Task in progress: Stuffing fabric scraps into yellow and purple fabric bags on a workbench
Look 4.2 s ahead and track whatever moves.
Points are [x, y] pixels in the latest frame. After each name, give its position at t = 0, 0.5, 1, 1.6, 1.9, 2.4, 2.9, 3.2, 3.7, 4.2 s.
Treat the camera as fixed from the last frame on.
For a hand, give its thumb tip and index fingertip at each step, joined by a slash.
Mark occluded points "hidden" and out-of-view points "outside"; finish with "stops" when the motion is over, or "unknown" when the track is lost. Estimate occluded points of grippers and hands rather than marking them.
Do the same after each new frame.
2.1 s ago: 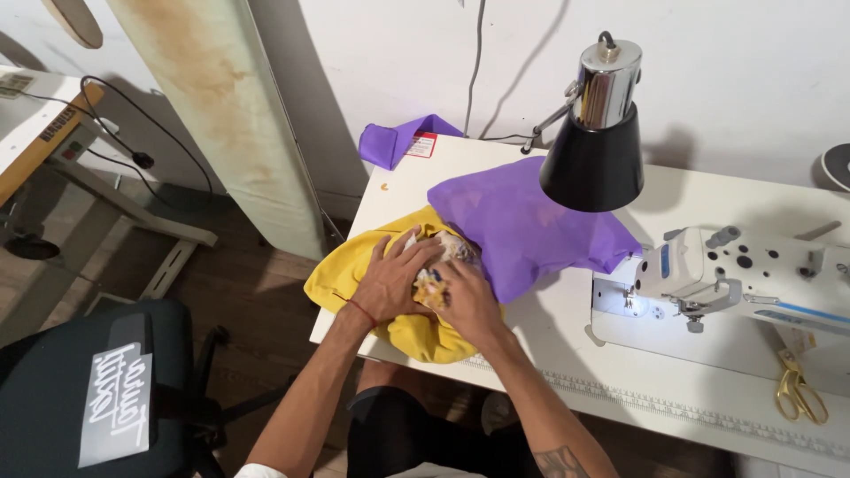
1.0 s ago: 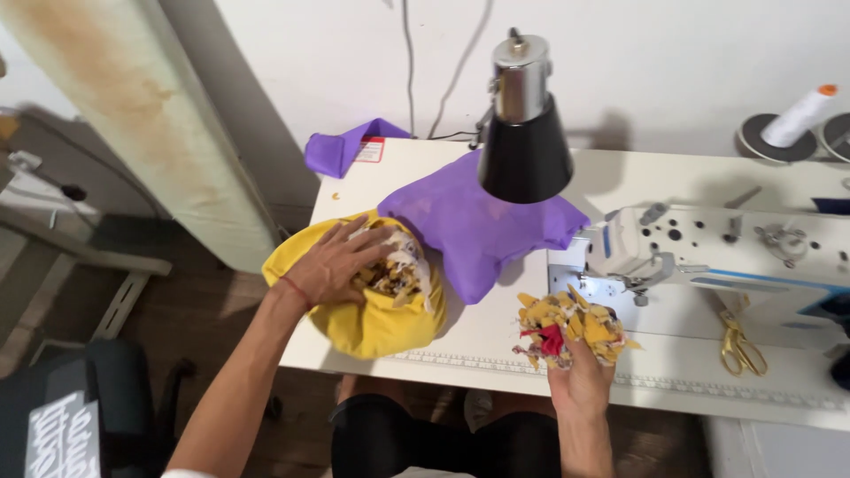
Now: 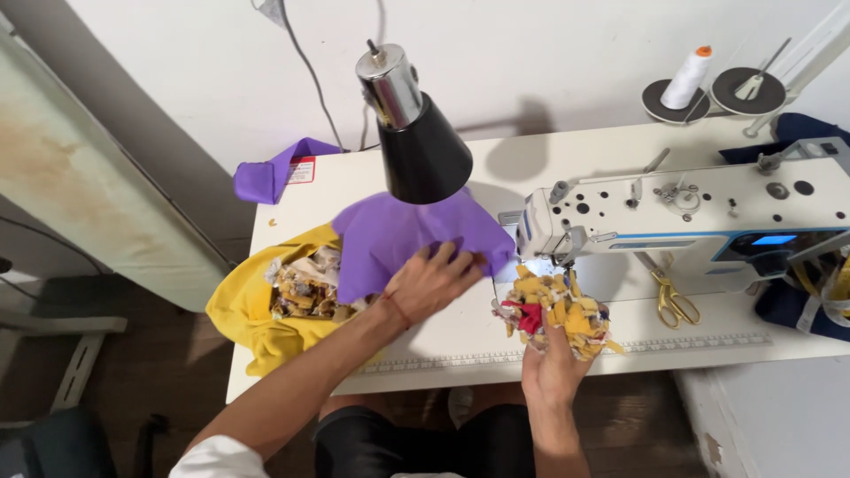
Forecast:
purple fabric bag: [414, 242] [398, 274] [405, 266] [404, 266] [408, 252] [388, 255] [389, 244] [386, 232] [393, 229] [406, 240]
bunch of yellow and red fabric scraps: [554, 312] [485, 320] [467, 319] [466, 299] [466, 287] hidden hidden hidden hidden hidden
left hand: [466, 269]/[475, 260] [456, 322]/[478, 318] [461, 319]/[454, 319] [468, 326]/[459, 314] [445, 301]/[444, 293] [444, 308]/[437, 303] [430, 313]/[422, 281] [416, 278]/[411, 262] [415, 275]/[412, 272] [412, 283]/[415, 279]
right hand: [543, 313]/[582, 292] [468, 335]/[491, 310] [475, 316]/[462, 310] [478, 318]/[479, 319] [484, 290]/[447, 264] [437, 349]/[448, 304] [459, 307]/[444, 286] [473, 285]/[462, 249] [457, 307]/[445, 283] [464, 309]/[461, 299]

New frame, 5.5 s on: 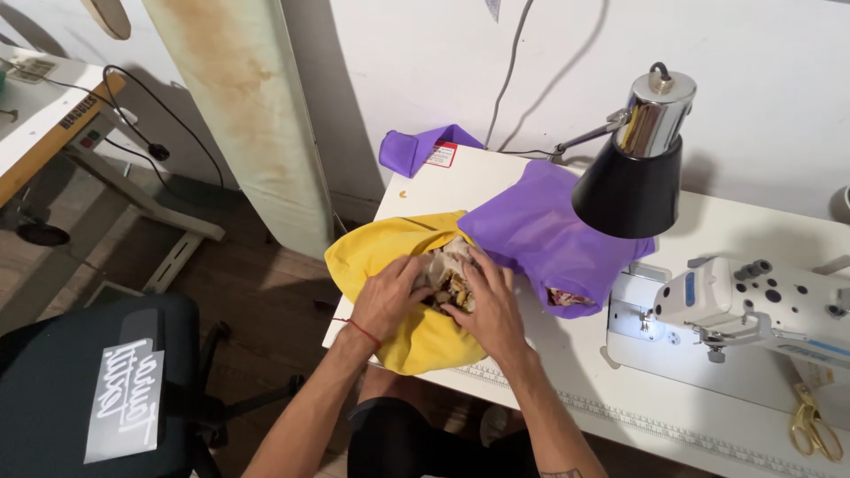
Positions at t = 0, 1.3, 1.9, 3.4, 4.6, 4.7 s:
bunch of yellow and white fabric scraps: hidden hidden [435, 272] [445, 270] [466, 305] [470, 308]
left hand: [432, 290]/[427, 268] [422, 244]/[424, 240] [429, 209]/[431, 203] [422, 245]/[424, 229] [430, 253]/[438, 238] [429, 249]/[438, 235]
right hand: [445, 303]/[463, 263] [422, 295]/[422, 268] [421, 308]/[425, 273] [434, 305]/[444, 276] [464, 329]/[469, 295] [459, 322]/[474, 302]

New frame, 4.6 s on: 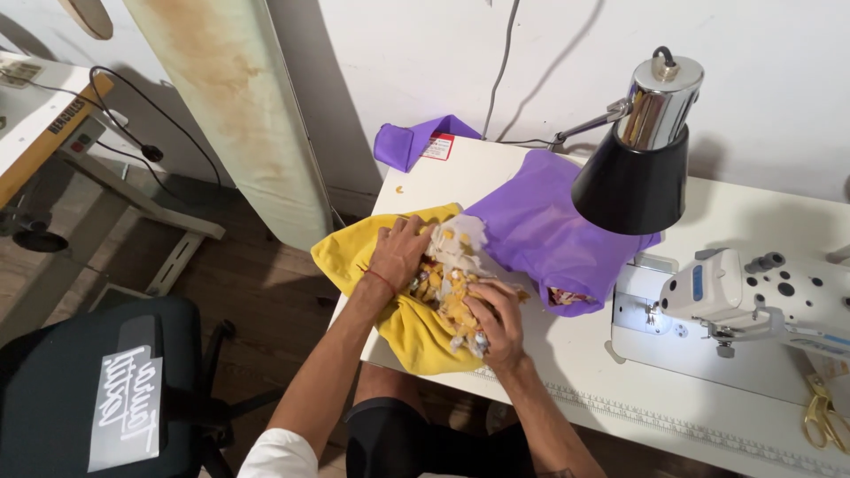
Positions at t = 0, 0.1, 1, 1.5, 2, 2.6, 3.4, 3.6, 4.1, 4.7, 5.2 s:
bunch of yellow and white fabric scraps: [462, 305] [468, 307] [482, 271] [450, 273] [458, 289] [518, 290] [588, 287] [600, 294] [610, 343] [646, 385] [653, 367]
left hand: [427, 249]/[436, 234] [427, 245]/[436, 231] [468, 322]/[461, 234] [465, 293]/[435, 238] [462, 337]/[452, 239] [460, 348]/[460, 281] [529, 364]/[505, 266] [528, 329]/[529, 279] [544, 338]/[554, 307] [651, 414]/[657, 355] [578, 366]/[593, 326]
right hand: [460, 330]/[466, 294] [457, 322]/[471, 300] [494, 267]/[515, 253] [441, 313]/[483, 243] [434, 304]/[449, 271] [488, 293]/[536, 277] [606, 288]/[618, 263] [623, 293]/[633, 266] [618, 353]/[647, 332] [622, 392]/[638, 361] [637, 360]/[662, 356]

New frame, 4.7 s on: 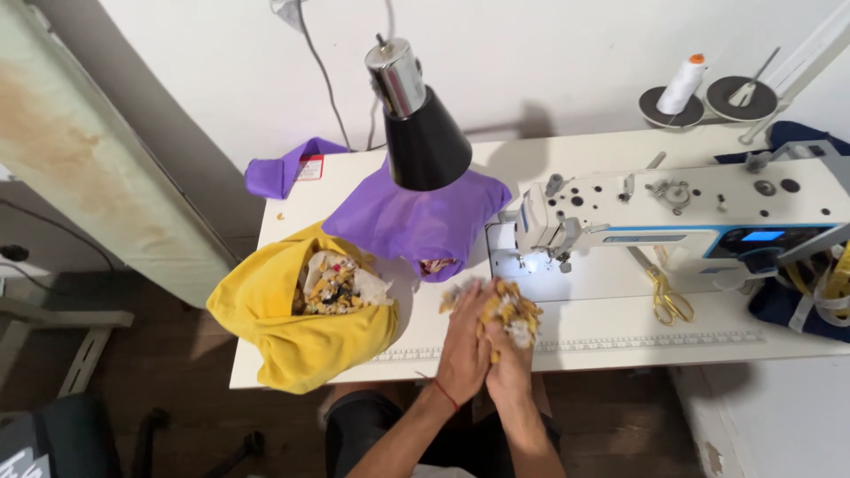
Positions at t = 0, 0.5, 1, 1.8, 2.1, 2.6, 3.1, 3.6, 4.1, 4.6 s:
purple fabric bag: [414, 219] [414, 219] [423, 222] [406, 234] [402, 234] [406, 234] [407, 230] [407, 236] stops
bunch of yellow and white fabric scraps: [498, 311] [516, 298] [469, 291] [462, 275] [459, 274] [453, 287] [447, 299] [463, 282] [449, 269] [450, 284]
left hand: [487, 328]/[493, 282] [450, 317]/[450, 277] [434, 258]/[438, 253] [460, 288]/[453, 271] [456, 292]/[450, 268] [439, 283]/[437, 273] [430, 289]/[429, 285] [458, 314]/[451, 289] [429, 275]/[420, 268] [441, 296]/[434, 278]
right hand: [488, 325]/[503, 297] [501, 297]/[522, 287] [450, 289]/[476, 283] [448, 287]/[455, 265] [439, 291]/[465, 256] [459, 287]/[461, 262] [443, 295]/[450, 272] [459, 273]/[466, 271] [457, 302]/[463, 246] [443, 296]/[463, 256]

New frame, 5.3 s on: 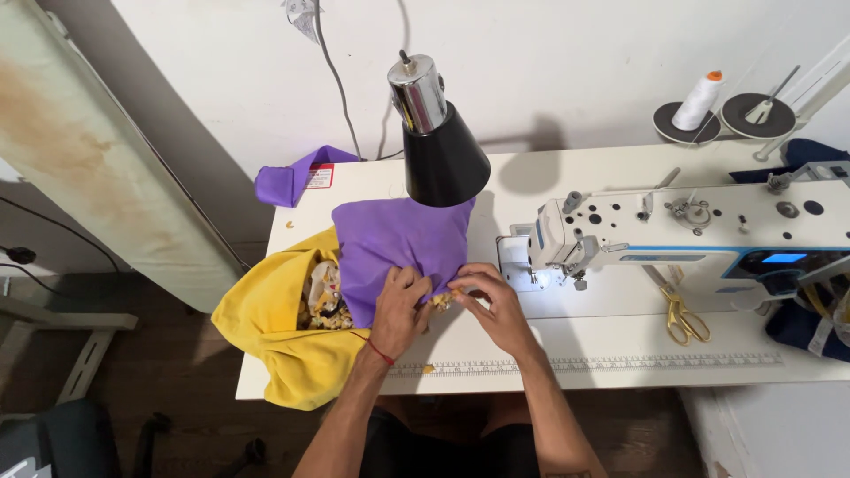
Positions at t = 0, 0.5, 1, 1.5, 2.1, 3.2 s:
purple fabric bag: [401, 250] [410, 248] [417, 251] [395, 236] [418, 251] [403, 241]
left hand: [434, 303]/[424, 301] [445, 320]/[439, 295] [448, 287]/[443, 279] [419, 246]/[409, 240] [453, 275]/[444, 268] [455, 285]/[437, 238]
right hand: [454, 296]/[449, 286] [435, 291]/[446, 263] [465, 224]/[467, 208] [467, 327]/[467, 295] [459, 285]/[472, 282] [443, 283]/[443, 286]

